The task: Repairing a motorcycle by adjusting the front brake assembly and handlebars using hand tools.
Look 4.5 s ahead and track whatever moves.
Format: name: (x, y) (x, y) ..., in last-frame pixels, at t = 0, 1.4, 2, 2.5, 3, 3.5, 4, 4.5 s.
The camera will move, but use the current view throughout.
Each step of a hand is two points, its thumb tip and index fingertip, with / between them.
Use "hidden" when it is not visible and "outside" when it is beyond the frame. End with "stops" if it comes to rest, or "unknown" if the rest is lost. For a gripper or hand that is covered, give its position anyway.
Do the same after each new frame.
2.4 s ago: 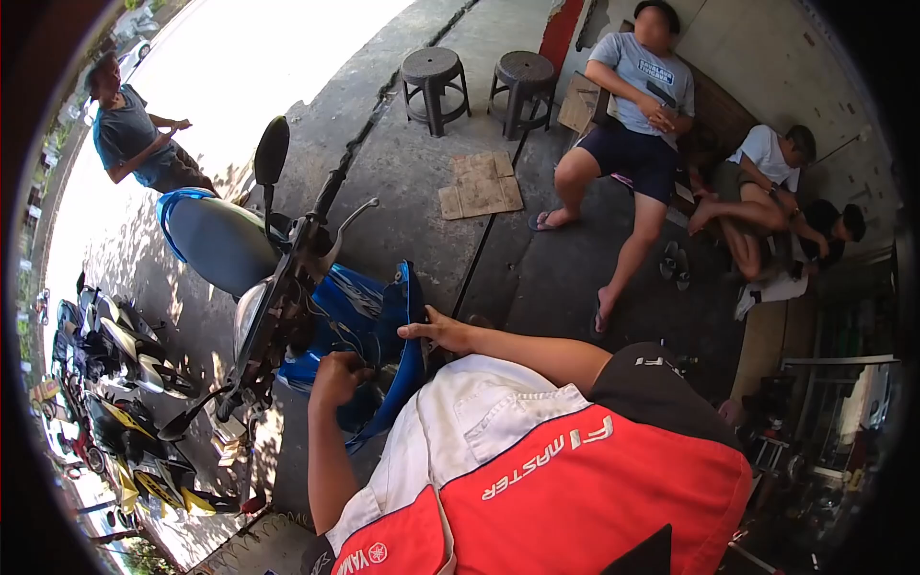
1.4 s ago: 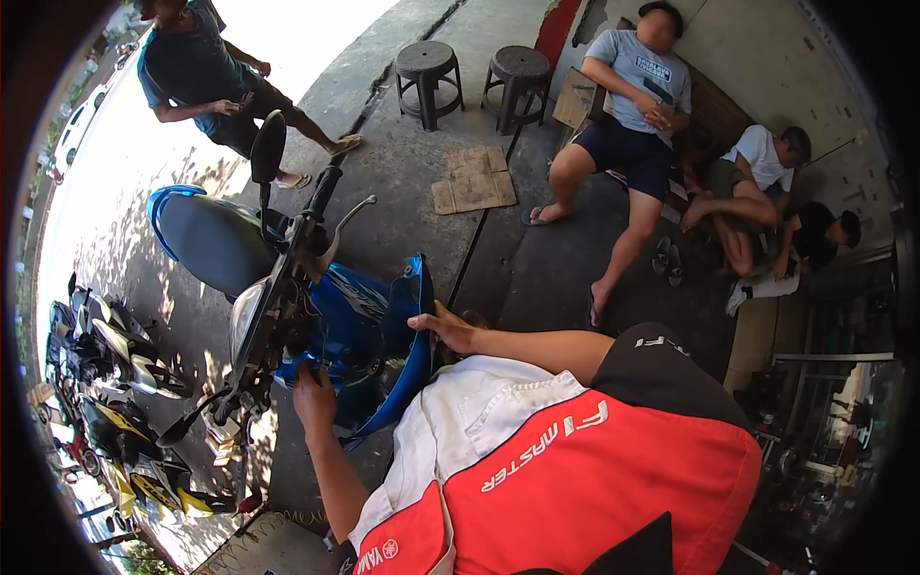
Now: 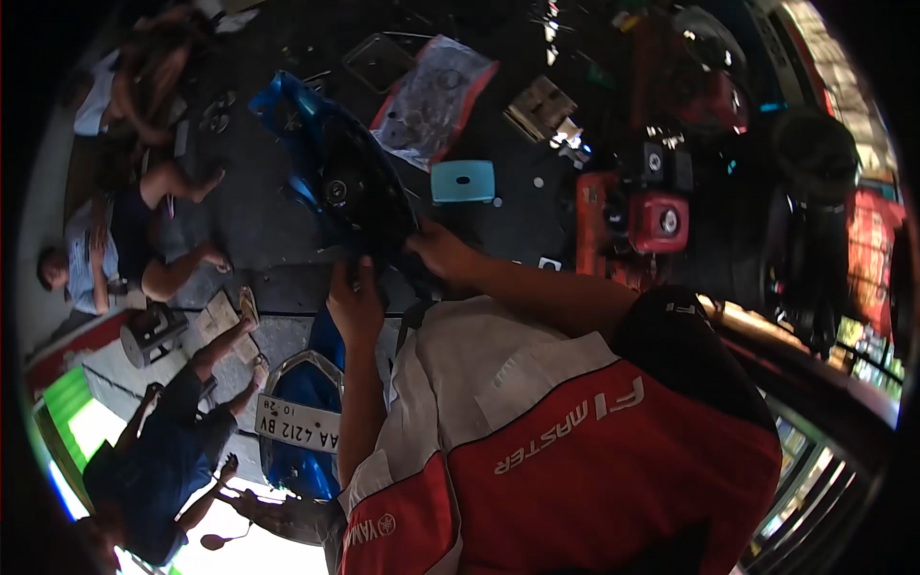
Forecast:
blue plastic handlebar cowl: (339, 170) (673, 160) hidden hidden hidden hidden hidden hidden
left hand: (368, 258)/(359, 259) (457, 401)/(443, 398) (415, 470)/(396, 485) (378, 510)/(385, 510) (344, 504)/(351, 500) (346, 498)/(350, 491) (378, 545)/(383, 548) (348, 523)/(356, 524)
right hand: (404, 240)/(396, 234) (669, 212)/(689, 208) (673, 147)/(691, 136) (548, 229)/(551, 203) (535, 229)/(540, 215) (540, 233)/(538, 227) (429, 223)/(432, 219) (397, 173)/(397, 164)

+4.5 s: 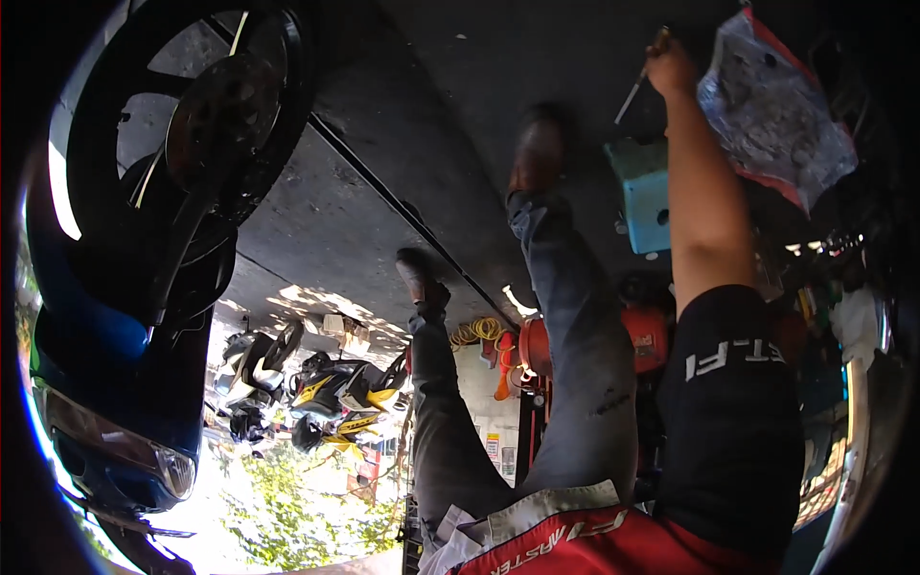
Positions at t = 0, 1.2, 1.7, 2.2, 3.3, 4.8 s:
yellow-handled screwdriver: (644, 73) hidden hidden hidden hidden (482, 445)
left hand: (177, 490)/(188, 496) outside/(195, 568) unknown

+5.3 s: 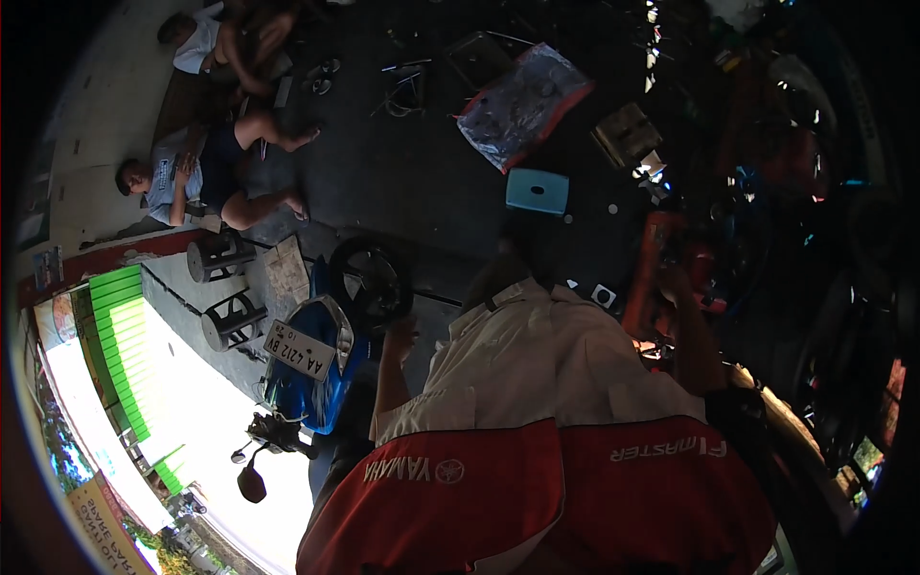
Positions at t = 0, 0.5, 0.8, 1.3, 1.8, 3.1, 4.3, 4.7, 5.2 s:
left hand: (412, 326)/(414, 320) (514, 57)/(505, 55) (523, 39)/(511, 40) (494, 43)/(486, 55) outside outside outside outside outside
right hand: (656, 275)/(655, 267) (633, 254)/(632, 252) (647, 157)/(644, 157) (701, 130)/(697, 128) (754, 31)/(752, 36) outside outside outside outside

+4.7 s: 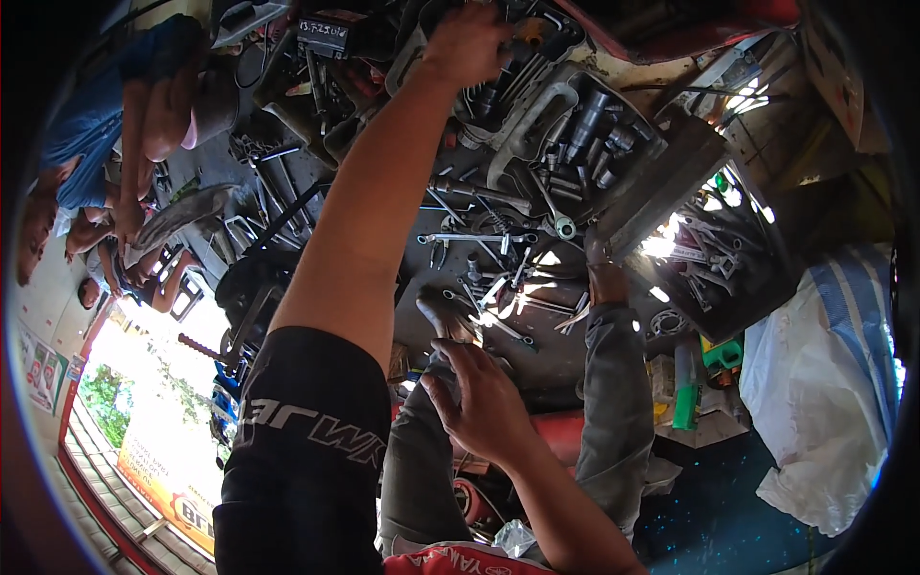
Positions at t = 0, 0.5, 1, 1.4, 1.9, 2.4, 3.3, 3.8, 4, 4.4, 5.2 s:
left hand: (494, 49)/(504, 35) (457, 31)/(456, 16) (497, 76)/(477, 70) (463, 10)/(446, 20) (499, 73)/(476, 64) (483, 54)/(465, 43) (479, 49)/(474, 53) (492, 104)/(489, 115) (504, 92)/(505, 99) (485, 86)/(473, 80) (465, 125)/(450, 112)
right hand: (429, 378)/(442, 343) (425, 379)/(437, 343) (437, 377)/(449, 341) (438, 378)/(449, 343) (437, 380)/(449, 346) (435, 381)/(444, 348) (443, 379)/(451, 343) (444, 380)/(452, 344) (448, 380)/(456, 344) (458, 384)/(473, 344) (448, 405)/(460, 364)

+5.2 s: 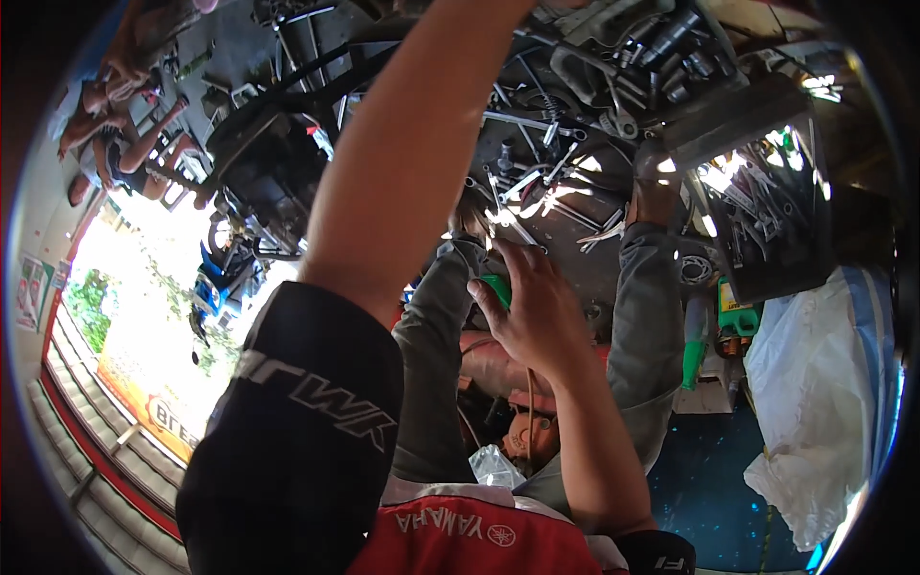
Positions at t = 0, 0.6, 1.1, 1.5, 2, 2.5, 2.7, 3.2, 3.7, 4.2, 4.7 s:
short metal screwdriver bit: hidden (447, 362) (365, 377) (323, 353) (314, 336) (286, 308) (277, 298) (258, 276) (240, 273) (225, 270) (232, 285)
metal T-handle socket wrench: hidden hidden hidden (221, 116) (221, 116) (221, 116) (221, 116) (222, 118) (208, 143) (200, 205) (236, 285)
left hand: outside (436, 390)/(441, 381) (363, 390)/(370, 380) (322, 364)/(329, 362) (314, 340)/(319, 342) (285, 313)/(289, 316) (277, 313)/(284, 315) (255, 278)/(258, 281) (237, 279)/(241, 283) (225, 274)/(227, 275) (212, 277)/(214, 276)
right hand: (486, 284)/(511, 238) (520, 320)/(534, 288) (475, 361)/(479, 351) (313, 331)/(319, 323) (298, 285)/(303, 278) (211, 252)/(214, 245) (217, 227)/(220, 223) (232, 107)/(236, 110) (218, 124)/(218, 126) (215, 209)/(219, 205) (253, 293)/(259, 290)

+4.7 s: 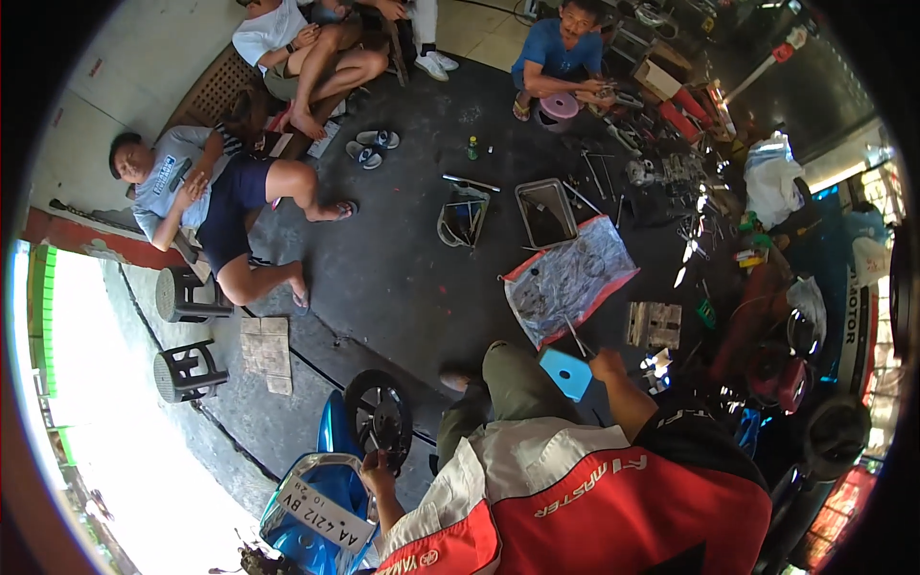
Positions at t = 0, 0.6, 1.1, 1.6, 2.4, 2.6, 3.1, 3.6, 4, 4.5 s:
short metal screwdriver bit: (438, 466) (428, 523) outside outside outside stops
metal T-handle socket wrench: (578, 339) (571, 404) (560, 420) (459, 482) outside outside outside stops
left hand: (382, 450)/(382, 452) (438, 531)/(432, 527) outside outside outside stops
right hand: (594, 359)/(598, 355) (583, 407)/(586, 401) (579, 416)/(585, 411) (486, 468)/(486, 470) outside stops

